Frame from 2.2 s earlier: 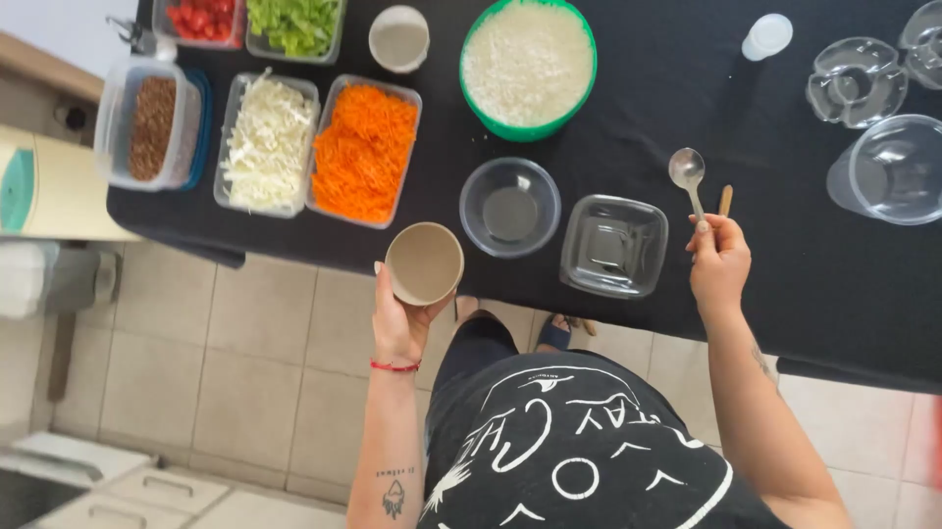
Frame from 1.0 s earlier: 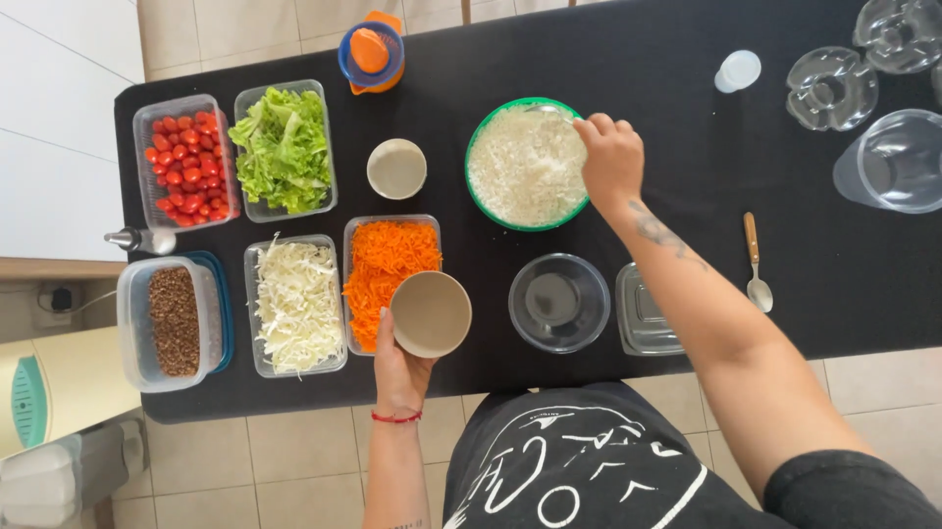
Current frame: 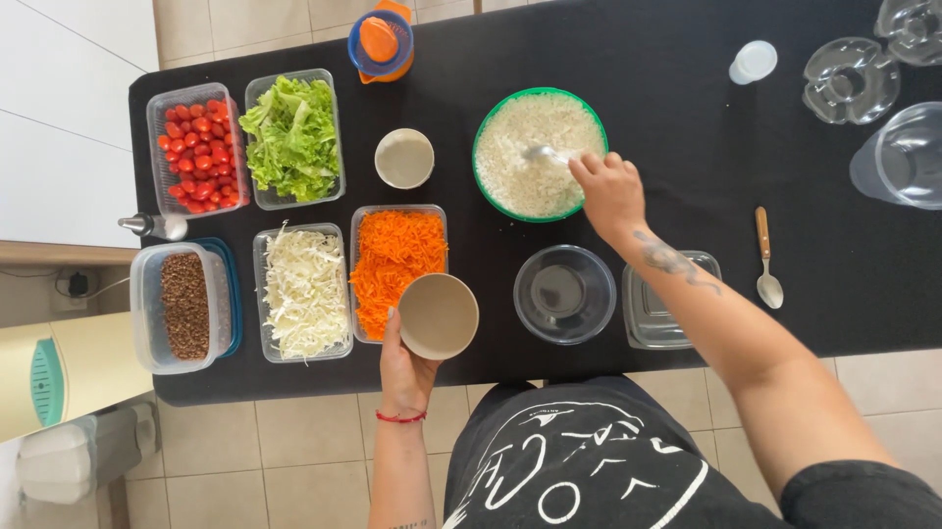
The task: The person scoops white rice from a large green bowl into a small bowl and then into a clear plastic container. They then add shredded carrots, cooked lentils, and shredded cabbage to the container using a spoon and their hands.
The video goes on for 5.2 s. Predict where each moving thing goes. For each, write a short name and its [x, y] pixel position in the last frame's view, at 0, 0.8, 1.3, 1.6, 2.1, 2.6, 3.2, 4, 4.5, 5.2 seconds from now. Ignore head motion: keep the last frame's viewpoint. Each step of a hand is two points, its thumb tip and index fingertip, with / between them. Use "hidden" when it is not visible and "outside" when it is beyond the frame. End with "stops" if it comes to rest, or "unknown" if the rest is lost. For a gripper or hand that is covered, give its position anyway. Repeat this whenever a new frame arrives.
small brown paper bowl: [437, 316] [427, 324] [435, 315] [451, 290] [481, 183] [519, 148] [472, 171] [516, 147] [473, 176] [508, 158]
all-metal spoon: [562, 159] [584, 129] [585, 133] [590, 164] [594, 150] [560, 142] [575, 148] [551, 131] [577, 153] [545, 136]
portion of white rice: hidden hidden hidden hidden hidden [525, 130] [469, 184] [514, 159] [471, 185] [507, 166]
left hand: [391, 306]/[422, 300] [380, 315]/[411, 304] [391, 304]/[420, 297] [404, 278]/[433, 274] [442, 167]/[459, 169] [482, 134]/[493, 139] [431, 162]/[451, 169] [475, 136]/[486, 141] [433, 167]/[446, 174] [469, 147]/[481, 151]
right hand: [596, 184]/[574, 170] [613, 153]/[593, 139] [620, 161]/[599, 145] [607, 182]/[599, 173] [607, 168]/[594, 151] [582, 148]/[566, 142] [597, 165]/[578, 154] [591, 149]/[562, 130] [591, 157]/[575, 153] [590, 152]/[558, 138]

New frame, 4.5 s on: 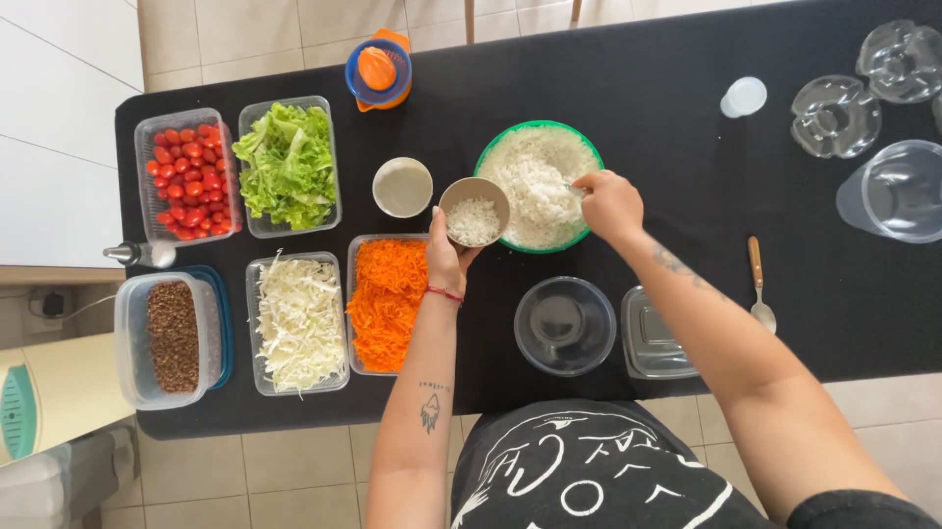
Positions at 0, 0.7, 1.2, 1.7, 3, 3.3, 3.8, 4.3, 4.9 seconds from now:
small brown paper bowl: [474, 212] [509, 195] [481, 214] [475, 215] [480, 214] [474, 213] [507, 201] [501, 200] [486, 209]
all-metal spoon: [577, 188] [549, 177] [576, 188] [576, 190] [583, 158] [577, 192] [587, 174] [591, 157] [580, 196]
portion of white rice: [473, 220] [509, 203] [481, 221] [475, 221] [480, 217] [474, 216] [507, 204] [501, 205] [485, 212]
left hand: [435, 204]/[446, 208] [471, 185]/[482, 186] [440, 206]/[455, 209] [436, 208]/[451, 211] [439, 205]/[451, 208] [433, 207]/[449, 209] [468, 193]/[477, 193] [460, 193]/[471, 193] [444, 203]/[456, 202]
right hand: [591, 192]/[574, 187] [594, 194]/[562, 180] [605, 198]/[586, 191] [594, 198]/[576, 193] [612, 183]/[591, 164] [594, 197]/[577, 191] [605, 183]/[589, 174] [624, 186]/[601, 164] [597, 202]/[578, 194]

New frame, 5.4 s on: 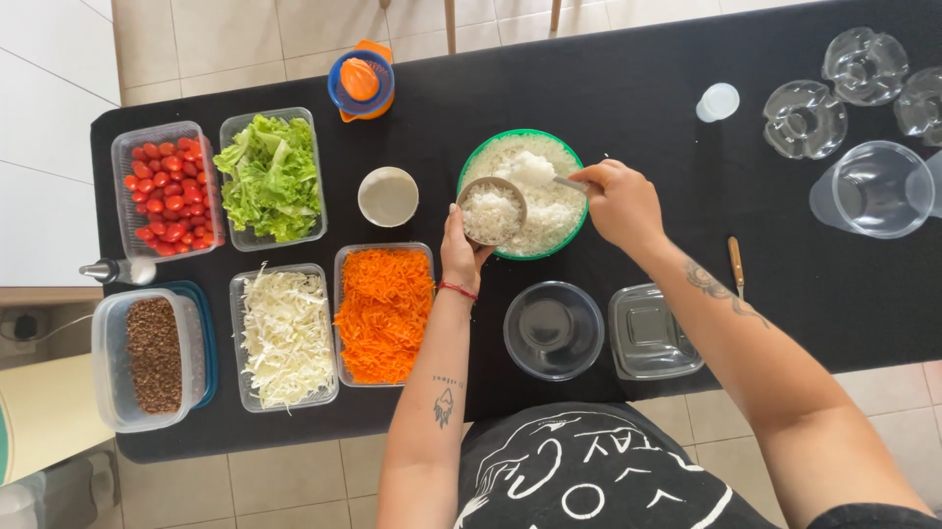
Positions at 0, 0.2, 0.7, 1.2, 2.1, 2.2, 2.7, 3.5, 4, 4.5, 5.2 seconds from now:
small brown paper bowl: [492, 212] [503, 201] [502, 201] [472, 220] [504, 204] [509, 199] [509, 199] [470, 212] [501, 205] [506, 203] [494, 219]
all-metal spoon: [568, 182] [540, 188] [541, 207] [560, 177] [553, 186] [544, 186] [555, 182] [561, 200] [563, 180] [538, 194] [563, 190]
portion of white rice: [490, 215] [503, 203] [501, 205] [473, 222] [504, 205] [508, 200] [506, 204] [471, 213] [499, 208] [504, 208] [492, 219]
left hand: [452, 205]/[461, 205] [464, 193]/[472, 193] [463, 193]/[471, 190] [431, 213]/[440, 211] [464, 196]/[471, 193] [470, 191]/[478, 189] [467, 194]/[474, 191] [433, 205]/[439, 204] [464, 196]/[468, 195] [466, 197]/[476, 192] [452, 212]/[463, 205]
right hand: [589, 188]/[574, 179] [568, 199]/[545, 191] [572, 213]/[555, 207] [582, 201]/[565, 193] [580, 196]/[561, 185] [576, 203]/[550, 187] [585, 202]/[560, 187] [583, 203]/[564, 198] [587, 189]/[569, 178] [570, 216]/[547, 202] [586, 201]/[573, 187]

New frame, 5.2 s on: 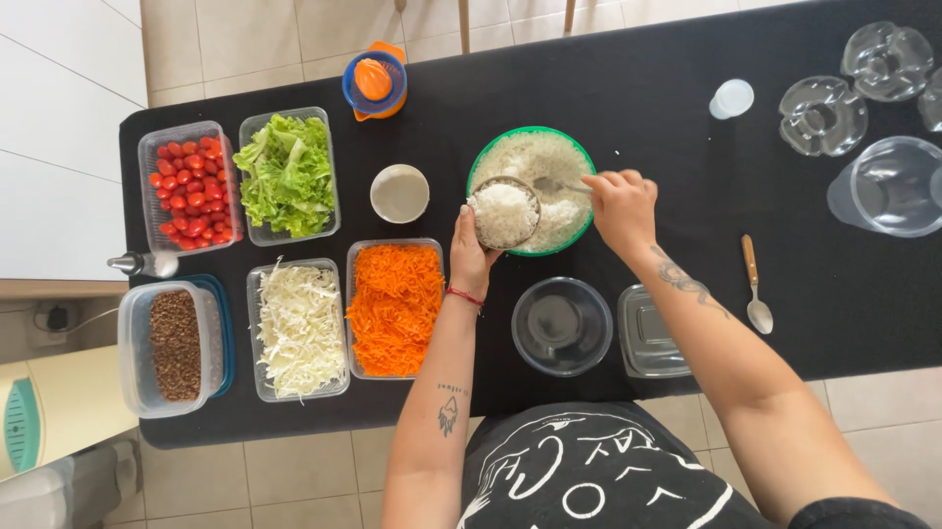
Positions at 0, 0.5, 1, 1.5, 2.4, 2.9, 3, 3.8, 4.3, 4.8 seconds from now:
small brown paper bowl: [503, 213] [528, 270] [565, 332] [565, 327] [585, 330] [597, 321] [583, 327] [493, 318] [491, 308] [482, 317]
all-metal spoon: [573, 185] [585, 197] [585, 197] [585, 197] [585, 197] [585, 197] [585, 197] [575, 188] [528, 208] [578, 200]
portion of white rice: [502, 215] [524, 259] [562, 314] [540, 333] [541, 325] stops
left hand: [462, 205]/[473, 199] [489, 254]/[499, 244] [533, 310]/[543, 307] [523, 341]/[505, 342] [506, 341]/[504, 353] [510, 339]/[490, 339] [537, 339]/[531, 320] [455, 305]/[475, 301] [454, 296]/[476, 293] [445, 305]/[461, 299]
right hand: [596, 195]/[583, 182] [585, 278]/[581, 261] [604, 341]/[601, 319] [571, 353]/[558, 343] [596, 352]/[623, 321] [635, 336]/[634, 315] [620, 337]/[615, 319] [586, 200]/[588, 192] [555, 227]/[535, 217] [609, 208]/[601, 202]

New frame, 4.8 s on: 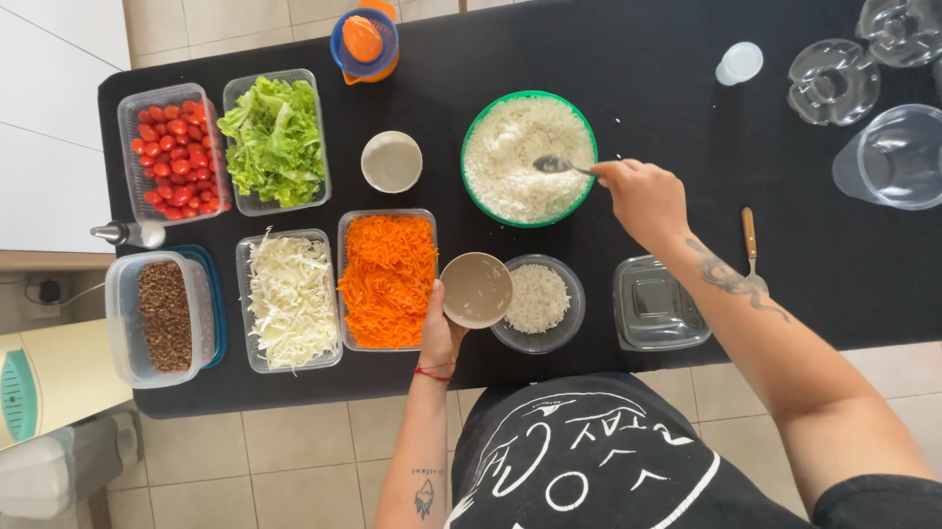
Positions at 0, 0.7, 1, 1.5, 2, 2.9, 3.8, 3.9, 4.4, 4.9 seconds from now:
small brown paper bowl: [475, 289] [469, 295] [466, 296] [468, 295] [467, 294] [459, 296] [468, 297] [467, 296] [533, 279] [644, 213]
all-metal spoon: [575, 169] [532, 121] [559, 155] [546, 163] [546, 178] [572, 145] [572, 168] [575, 170] [593, 177] [593, 177]
left hand: [437, 278]/[454, 272] [428, 284]/[449, 276] [423, 286]/[446, 278] [426, 284]/[448, 276] [424, 286]/[448, 278] [413, 294]/[436, 282] [424, 291]/[447, 279] [421, 291]/[445, 278] [487, 284]/[496, 263] [413, 343]/[445, 351]
right hand: [607, 178]/[599, 171] [562, 135]/[541, 130] [595, 170]/[570, 162] [579, 173]/[562, 173] [579, 182]/[566, 185] [603, 161]/[594, 154] [579, 169]/[576, 165] [581, 174]/[582, 147] [550, 281]/[544, 249] [662, 211]/[667, 195]

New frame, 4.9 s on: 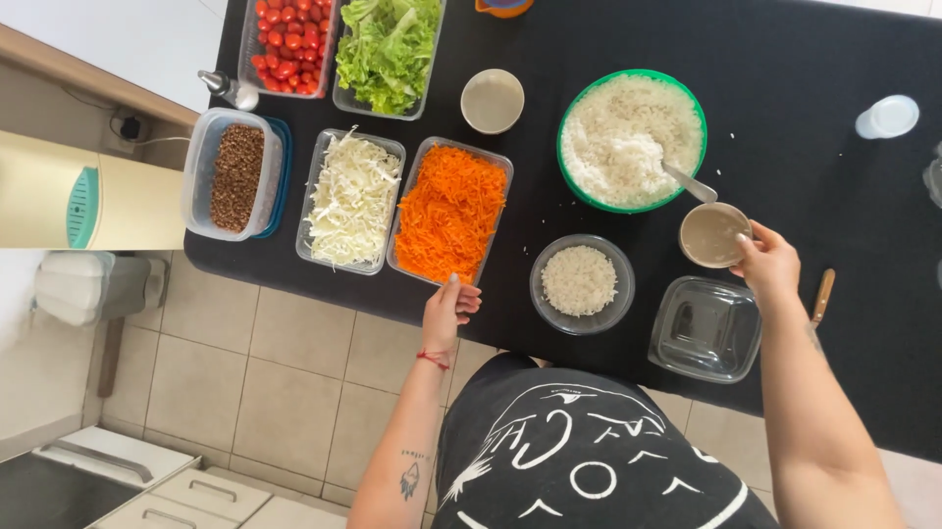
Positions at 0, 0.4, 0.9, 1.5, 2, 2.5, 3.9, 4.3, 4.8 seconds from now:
clear square plastic container: [706, 329] [706, 329] [690, 352] [324, 376] [322, 327] [285, 283] [327, 196] [356, 181] [409, 196]
handful of shredded carrot: hidden hidden hidden hidden hidden [401, 203] [438, 198] [448, 203] [377, 173]
left hand: [453, 275]/[479, 294] [463, 274]/[482, 283] [415, 311]/[430, 315] [250, 383]/[279, 323] [228, 351]/[252, 310] [198, 295]/[216, 261] [256, 170]/[284, 150] [302, 165]/[321, 143] [354, 184]/[374, 157]
right hand: [737, 237]/[748, 224] [734, 348]/[762, 348] [713, 406]/[737, 397] [318, 353]/[299, 320] [346, 344]/[361, 309] [376, 240]/[402, 167] [426, 227]/[434, 198] [423, 213]/[460, 195] [354, 187]/[390, 170]

